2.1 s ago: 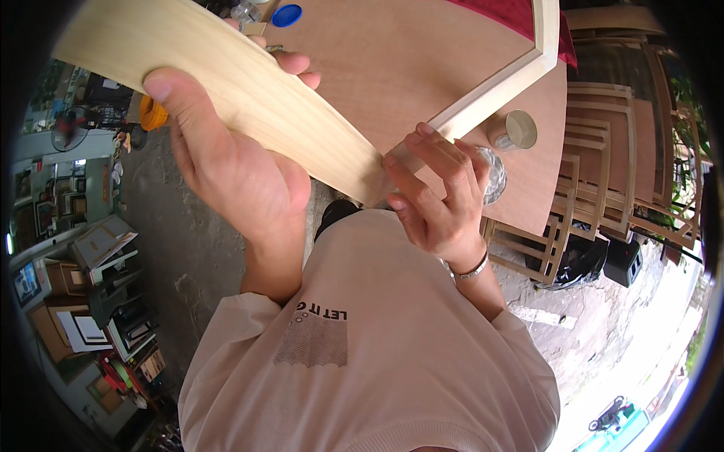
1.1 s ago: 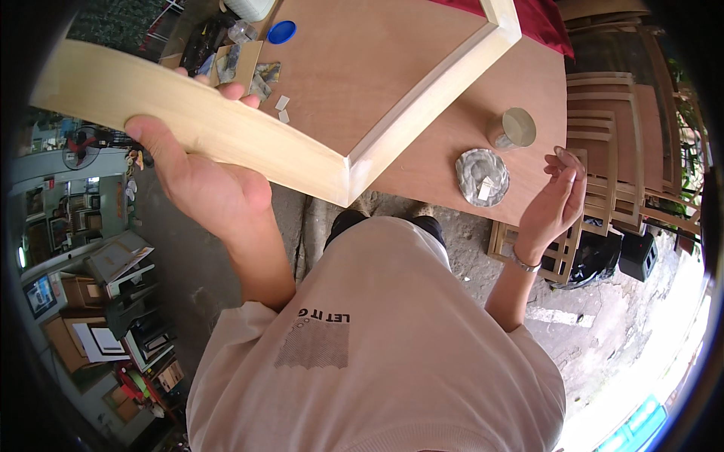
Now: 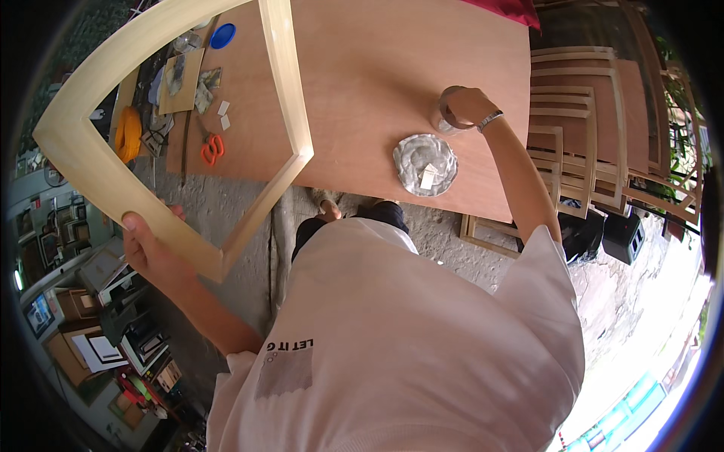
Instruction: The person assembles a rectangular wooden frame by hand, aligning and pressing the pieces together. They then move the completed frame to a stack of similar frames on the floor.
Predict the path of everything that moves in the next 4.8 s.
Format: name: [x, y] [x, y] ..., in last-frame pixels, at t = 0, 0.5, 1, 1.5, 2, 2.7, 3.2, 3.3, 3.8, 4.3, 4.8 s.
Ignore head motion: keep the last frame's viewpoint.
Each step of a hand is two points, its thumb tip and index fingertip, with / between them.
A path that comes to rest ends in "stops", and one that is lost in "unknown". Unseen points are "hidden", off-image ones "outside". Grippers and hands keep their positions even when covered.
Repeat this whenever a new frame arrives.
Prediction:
light wooden picture frame: [187, 113] [189, 109] [193, 94] [193, 108] [187, 105] [209, 134] [214, 144] [212, 148] [208, 157] [204, 159] [199, 161]
left hand: [125, 218]/[151, 202] [119, 204]/[146, 185] [109, 176]/[135, 156] [115, 184]/[141, 165] [106, 183]/[133, 162] [61, 163]/[93, 132] [59, 167]/[85, 135] [58, 173]/[83, 140] [58, 186]/[80, 152] [53, 199]/[74, 163] [55, 205]/[74, 168]
right hand: [458, 111]/[461, 111] [479, 95]/[468, 90] [474, 114]/[465, 106] [469, 107]/[463, 103] [492, 108]/[486, 98] [340, 200]/[344, 155] [336, 202]/[336, 152] [335, 201]/[334, 152] [332, 207]/[325, 160] [332, 202]/[321, 160] [331, 213]/[324, 164]

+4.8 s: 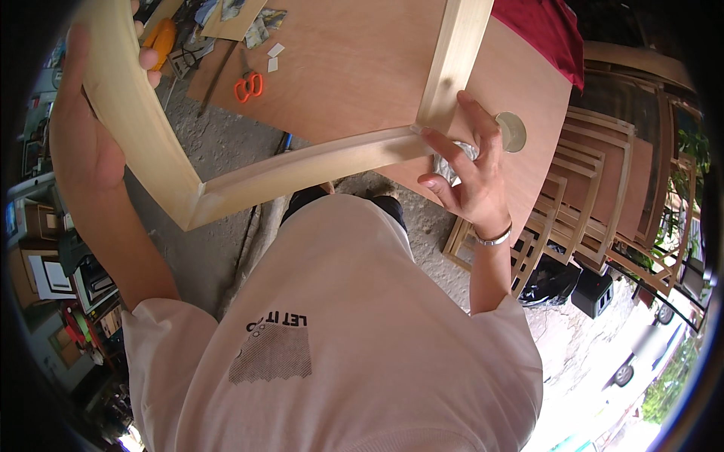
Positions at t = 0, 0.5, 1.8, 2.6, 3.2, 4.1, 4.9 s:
light wooden picture frame: [292, 73] [286, 73] outside hidden hidden hidden hidden
left hand: [85, 37]/[130, 11] [80, 37]/[124, 15] outside unknown
right hand: [413, 183]/[426, 133] [412, 178]/[422, 135] [606, 52]/[550, 17] [271, 95]/[314, 23] [272, 107]/[297, 34] [286, 99]/[313, 37] [302, 87]/[333, 26]

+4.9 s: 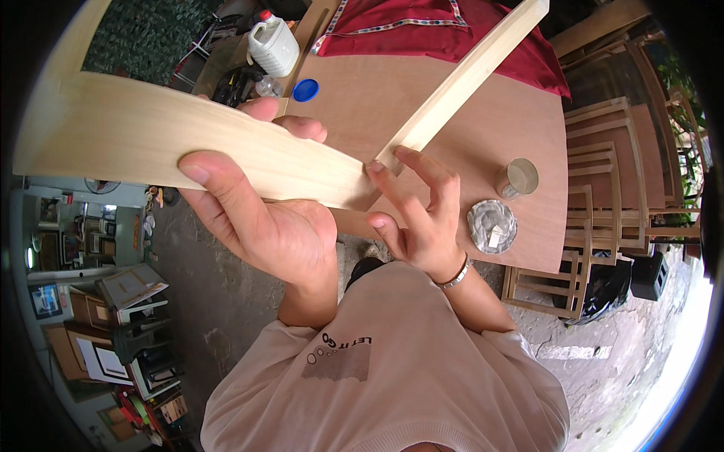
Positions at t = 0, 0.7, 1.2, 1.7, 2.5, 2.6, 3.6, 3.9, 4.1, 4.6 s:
light wooden picture frame: [296, 62] [359, 57] [419, 88] [435, 107] [329, 108] [333, 112] [360, 88] [357, 87] [353, 94] [327, 107]
left hand: [179, 170]/[197, 105] [243, 145]/[275, 116] [198, 165]/[242, 130] [325, 107]/[329, 89] [238, 170]/[249, 148] [241, 169]/[256, 147] [265, 152]/[264, 132] [271, 145]/[263, 128] [269, 155]/[261, 134] [251, 174]/[254, 156]
right hand: [362, 219]/[371, 172] [515, 126]/[474, 98] [540, 142]/[512, 124] [537, 145]/[511, 136] [510, 179]/[509, 178] [513, 179]/[511, 179] [539, 173]/[530, 168] [536, 176]/[527, 172] [524, 183]/[516, 181] [532, 178]/[528, 170]

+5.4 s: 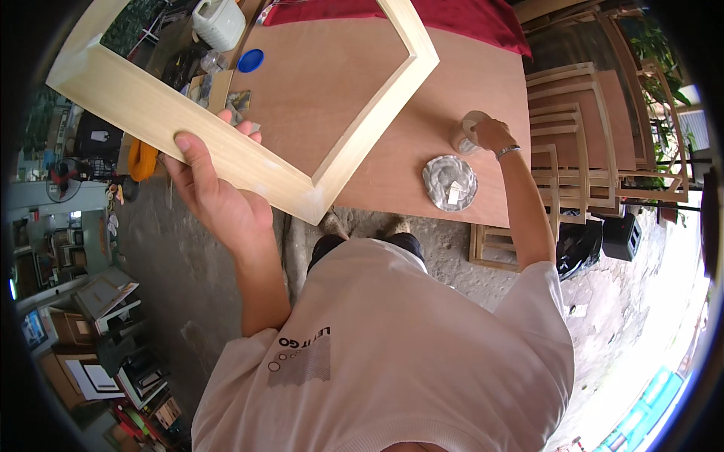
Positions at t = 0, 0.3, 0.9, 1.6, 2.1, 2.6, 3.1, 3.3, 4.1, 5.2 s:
light wooden picture frame: [258, 68] [245, 75] [254, 68] [236, 79] [231, 82] [223, 87] [226, 84] [262, 70] [340, 140] [339, 138]
left hand: [178, 136]/[186, 119] [176, 138]/[186, 124] [178, 133]/[186, 115] [156, 154]/[165, 125] [153, 160]/[162, 126] [145, 172]/[158, 126] [148, 161]/[159, 129] [180, 128]/[192, 115] [284, 130]/[292, 135] [420, 180]/[438, 176]
right hand: [484, 136]/[474, 133] [490, 135]/[481, 128] [394, 194]/[399, 161] [328, 208]/[331, 178] [330, 211]/[328, 179] [328, 217]/[320, 186] [332, 223]/[332, 188] [474, 182]/[459, 160] [469, 200]/[483, 193] [469, 205]/[493, 189]

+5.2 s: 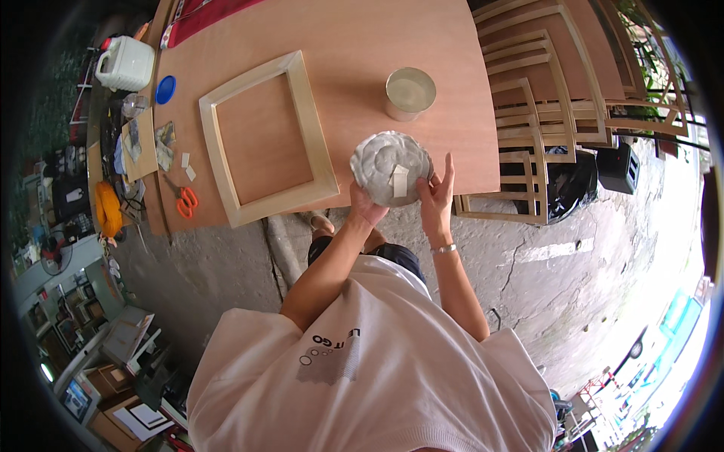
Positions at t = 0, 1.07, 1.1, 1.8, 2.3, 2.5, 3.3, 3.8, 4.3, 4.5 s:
round grey-white putty dish: [391, 168] [229, 365] [228, 368] [202, 374] [229, 345] [237, 341] [411, 306] [458, 247] [388, 177] [372, 159]
small pale scraper pieces: [399, 181] [243, 378] [242, 380] [215, 378] [248, 355] [241, 353] [430, 319] [492, 249] [518, 250] [521, 252]
left hand: [362, 162]/[382, 152] [228, 340]/[241, 349] [227, 342]/[239, 350] [199, 352]/[205, 351] [229, 328]/[237, 328] [237, 321]/[241, 312] [370, 302]/[401, 261] [412, 220]/[452, 209] [353, 159]/[380, 149] [337, 141]/[352, 134]
right hand: [421, 181]/[448, 155] [297, 376]/[284, 363] [296, 378]/[282, 365] [264, 369]/[243, 357] [257, 360]/[233, 346] [269, 348]/[252, 346] [436, 302]/[429, 296] [489, 257]/[488, 247] [504, 234]/[510, 230] [520, 243]/[520, 239]

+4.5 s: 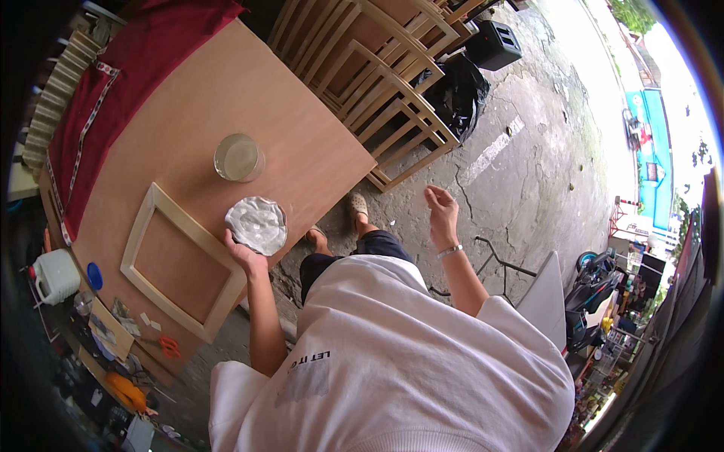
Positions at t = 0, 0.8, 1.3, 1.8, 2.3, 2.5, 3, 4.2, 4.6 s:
blue plastic lid: [95, 276] [95, 276] [95, 276] [95, 276] [95, 276] [95, 276] [103, 260] [264, 205] [229, 160]
small pale scraper pieces: [432, 198] [436, 123] hidden hidden hidden hidden hidden hidden hidden
left hand: [224, 231]/[232, 215] [276, 305]/[272, 307] [319, 301]/[314, 306] [321, 323]/[319, 323] [185, 326]/[181, 328] [136, 293]/[132, 295] [109, 263]/[106, 263] [249, 234]/[247, 226] [228, 177]/[225, 177]
right hand: [427, 190]/[426, 186] [440, 123]/[437, 123] [435, 138]/[432, 144] [412, 117]/[411, 124] [386, 140]/[389, 151] [406, 209]/[411, 214] [426, 298]/[432, 301] [269, 232]/[266, 172] [240, 183]/[225, 131]

